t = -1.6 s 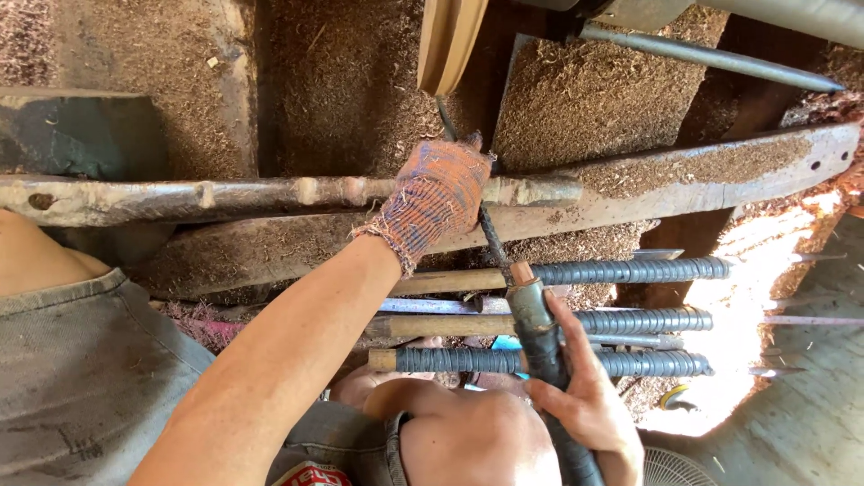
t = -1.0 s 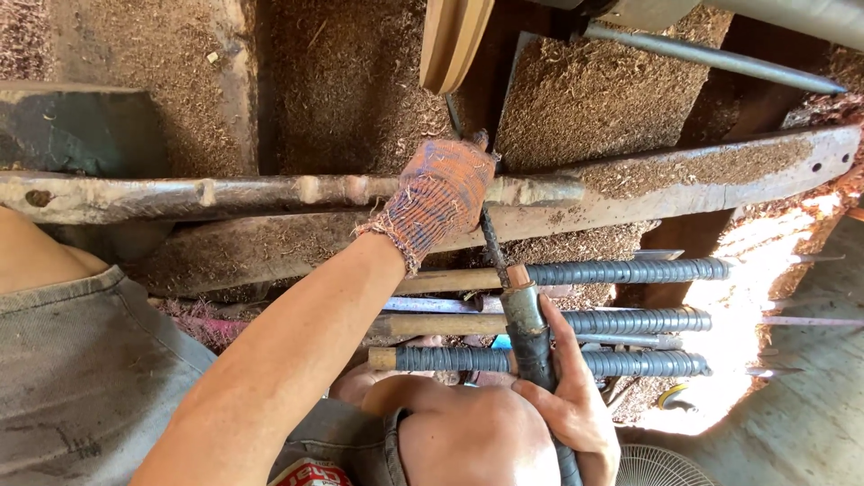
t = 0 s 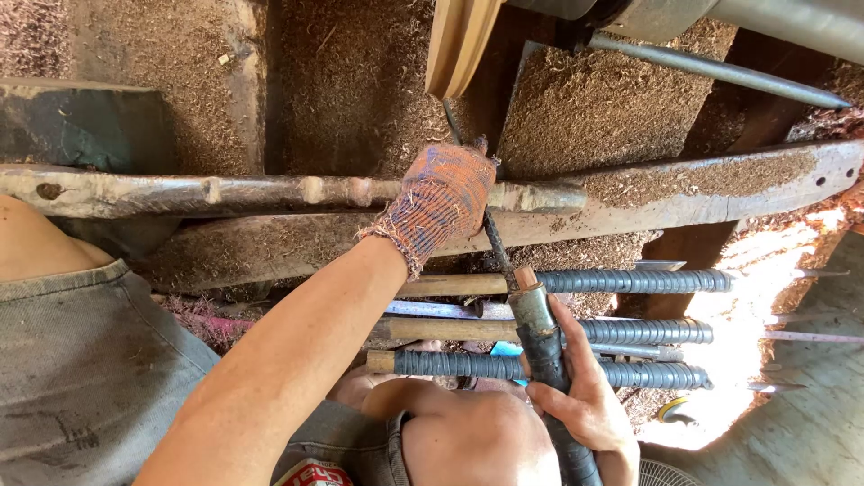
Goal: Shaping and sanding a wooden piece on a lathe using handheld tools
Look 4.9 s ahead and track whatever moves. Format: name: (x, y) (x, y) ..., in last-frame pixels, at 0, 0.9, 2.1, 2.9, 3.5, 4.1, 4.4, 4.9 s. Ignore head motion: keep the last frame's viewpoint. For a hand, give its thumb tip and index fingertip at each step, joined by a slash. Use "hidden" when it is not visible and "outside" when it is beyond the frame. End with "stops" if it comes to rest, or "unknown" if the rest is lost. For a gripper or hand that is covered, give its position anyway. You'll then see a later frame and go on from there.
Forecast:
long turning chisel with black wrapped handle and metal collar: (536, 327) (554, 326) (508, 315) (495, 316) stops
left hand: (470, 204)/(456, 192) (481, 194)/(474, 185) (465, 178)/(464, 162) (457, 182)/(461, 163) stops
right hand: (536, 396)/(547, 300) (571, 385)/(576, 310) (514, 394)/(517, 286) (484, 382)/(506, 285) stops

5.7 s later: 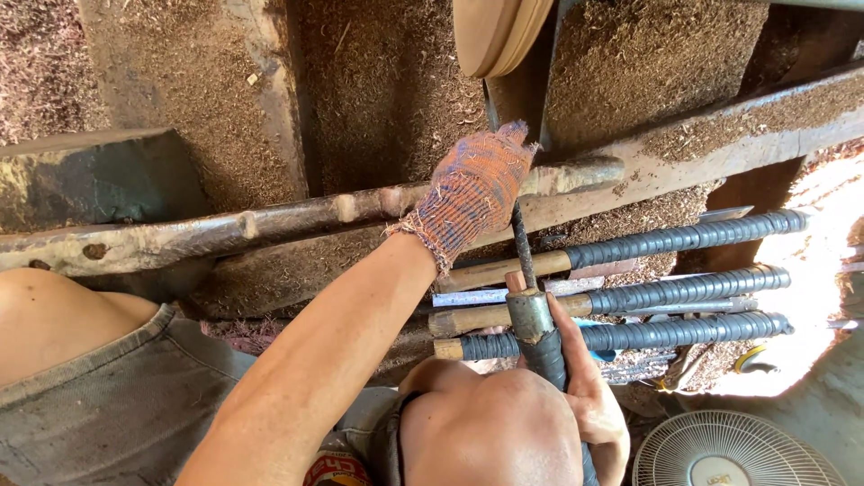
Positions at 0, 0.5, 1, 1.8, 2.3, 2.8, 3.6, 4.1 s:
left hand: (503, 177)/(506, 161) (498, 194)/(501, 171) (500, 185)/(507, 158) stops

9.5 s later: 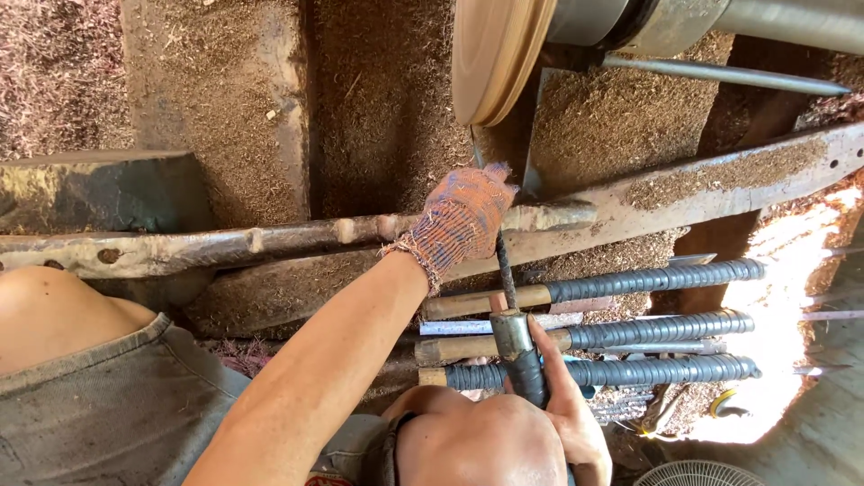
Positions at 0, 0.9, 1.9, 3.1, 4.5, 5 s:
long turning chisel with black wrapped handle and metal collar: (514, 343) (678, 418) outside (736, 185) (741, 218) (775, 185)
notched metal tool rest bar with block base: (308, 236) (294, 231) (346, 227) (269, 221) (437, 288) (456, 239)
left hand: (483, 215)/(486, 197) (278, 227)/(275, 225) (342, 249)/(330, 198) (309, 391)/(322, 371) (421, 373)/(403, 344) (420, 316)/(411, 294)
right hand: (507, 398)/(526, 320) outside/(684, 399) outside (763, 241)/(725, 155) (748, 273)/(722, 195) (782, 243)/(782, 188)

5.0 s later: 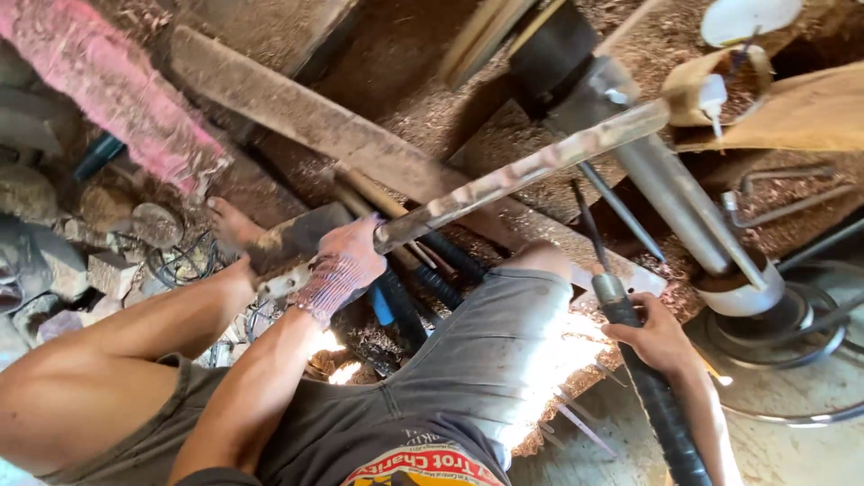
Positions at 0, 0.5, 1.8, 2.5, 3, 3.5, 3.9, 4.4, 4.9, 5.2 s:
long turning chisel with black wrapped handle and metal collar: (616, 302) (592, 278) (524, 173) (494, 184) (497, 183) (497, 177) (501, 175) (507, 171) stops
notched metal tool rest bar with block base: (425, 219) (402, 205) (329, 126) (326, 116) stops
left hand: (372, 253)/(373, 235) (366, 247)/(361, 220) (380, 78)/(399, 68) (439, 123)/(439, 116) (443, 127)/(444, 118) (436, 126)/(439, 119) (435, 128)/(439, 121) (436, 124)/(440, 121) (435, 124)/(434, 125) (435, 123)/(433, 125)
right hand: (600, 334)/(617, 307) (584, 304)/(601, 282) (536, 212)/(537, 160) (489, 237)/(506, 165) (493, 238)/(510, 170) (496, 234)/(509, 167) (502, 232)/(512, 164) (515, 232)/(516, 160) (522, 229)/(519, 157) (525, 228)/(523, 155)

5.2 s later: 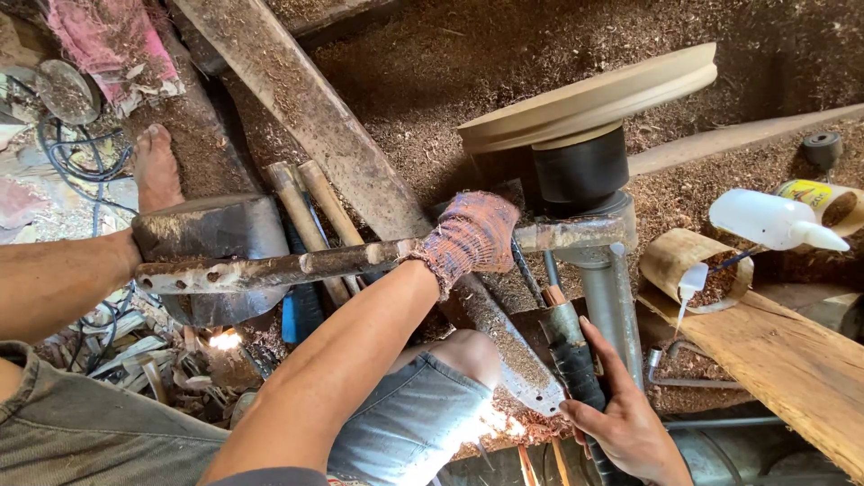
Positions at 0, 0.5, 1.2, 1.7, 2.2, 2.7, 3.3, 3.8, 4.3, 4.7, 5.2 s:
long turning chisel with black wrapped handle and metal collar: (564, 335) (568, 339) (549, 340) (542, 344) (549, 340) (553, 338) (560, 337) (566, 343) (552, 346) (541, 349) (539, 350)
right hand: (565, 415)/(577, 321) (569, 418)/(584, 326) (539, 414)/(564, 332) (527, 418)/(558, 331) (538, 411)/(564, 333) (548, 413)/(568, 326) (557, 412)/(573, 323) (566, 417)/(579, 329) (543, 421)/(566, 335) (526, 424)/(559, 335) (524, 426)/(557, 339)

